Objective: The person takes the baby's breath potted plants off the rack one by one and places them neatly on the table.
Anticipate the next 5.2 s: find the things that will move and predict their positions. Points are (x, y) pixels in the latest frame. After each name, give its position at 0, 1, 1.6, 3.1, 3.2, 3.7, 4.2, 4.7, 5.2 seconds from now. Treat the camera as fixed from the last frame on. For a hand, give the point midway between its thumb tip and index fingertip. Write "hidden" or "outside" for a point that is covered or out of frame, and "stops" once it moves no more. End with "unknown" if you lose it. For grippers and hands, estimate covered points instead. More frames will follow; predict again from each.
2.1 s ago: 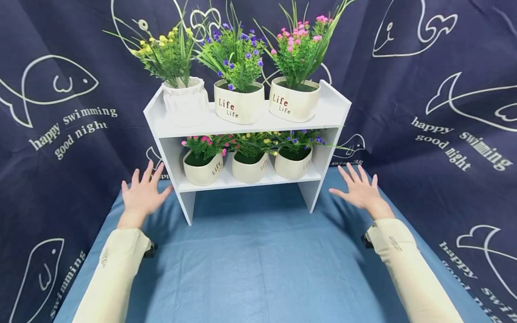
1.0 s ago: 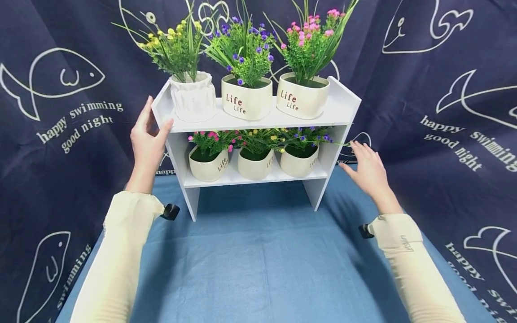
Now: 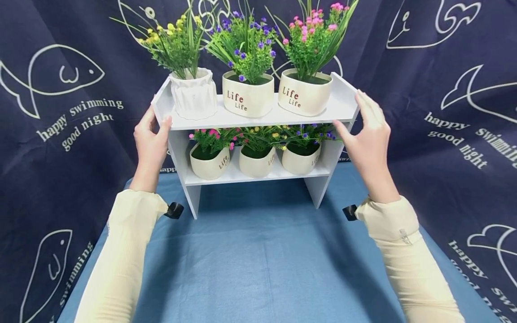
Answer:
right hand: (351, 105) (323, 94) (302, 86) (231, 91) (228, 89) (215, 81) (209, 74) (202, 71) (200, 70)

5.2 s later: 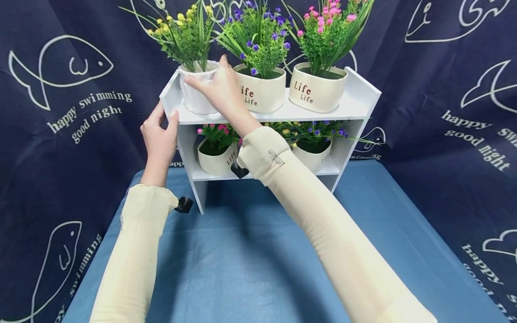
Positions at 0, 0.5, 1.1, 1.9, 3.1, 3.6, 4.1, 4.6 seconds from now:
yellow flowers in white ribbed pot: (200, 75) (200, 75) (198, 76) (202, 83) (202, 101) (206, 116) (218, 135) (233, 147)
right hand: (210, 63) (209, 66) (206, 69) (206, 77) (208, 96) (211, 113) (226, 131) (244, 145)

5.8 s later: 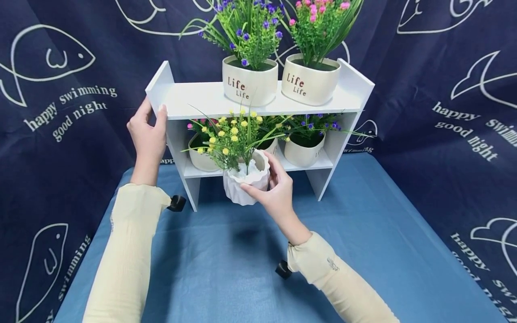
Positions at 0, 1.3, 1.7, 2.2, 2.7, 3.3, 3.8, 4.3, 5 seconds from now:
yellow flowers in white ribbed pot: (245, 168) (253, 185) (246, 192) (238, 199) (230, 207) (221, 217) (219, 220) (217, 222) (219, 227)
right hand: (256, 167) (264, 185) (257, 192) (248, 201) (239, 208) (230, 218) (226, 221) (223, 224) (226, 230)

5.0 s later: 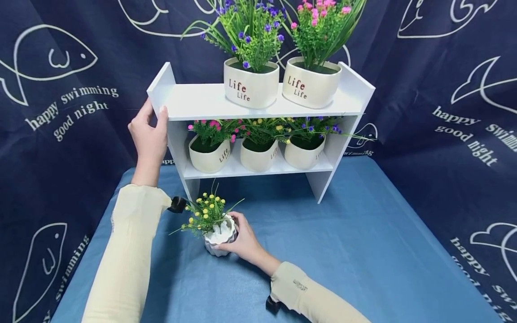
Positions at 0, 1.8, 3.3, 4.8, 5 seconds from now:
right hand: (225, 231) (280, 106) (269, 72) (263, 78) (261, 81)

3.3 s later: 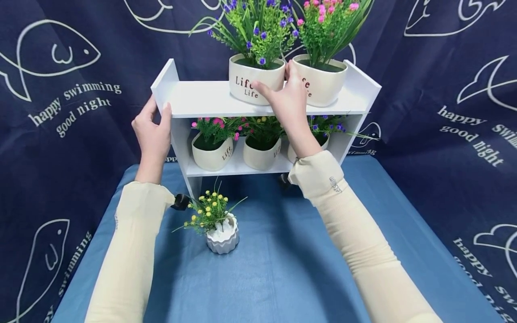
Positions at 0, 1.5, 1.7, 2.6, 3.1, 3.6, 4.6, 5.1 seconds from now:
purple flowers in cream Life pot: (257, 65) (253, 70) (253, 70) (255, 86) (260, 99) (263, 120) (262, 163) (262, 177)
right hand: (274, 69) (268, 75) (265, 78) (269, 97) (278, 107) (282, 126) (281, 170) (280, 183)

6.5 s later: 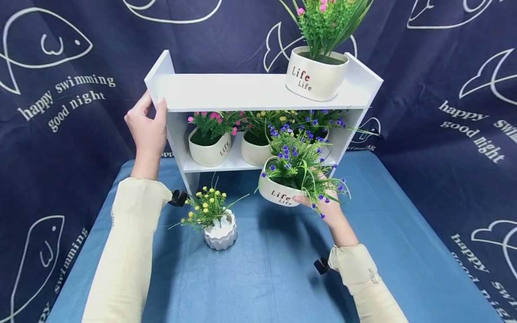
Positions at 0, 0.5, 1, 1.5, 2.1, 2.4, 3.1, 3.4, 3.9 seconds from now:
purple flowers in cream Life pot: (288, 178) (279, 191) (272, 199) (264, 213) (258, 221) stops
right hand: (305, 183) (297, 195) (290, 199) (284, 212) (275, 218) (273, 219) (278, 216) (284, 215) (290, 197)

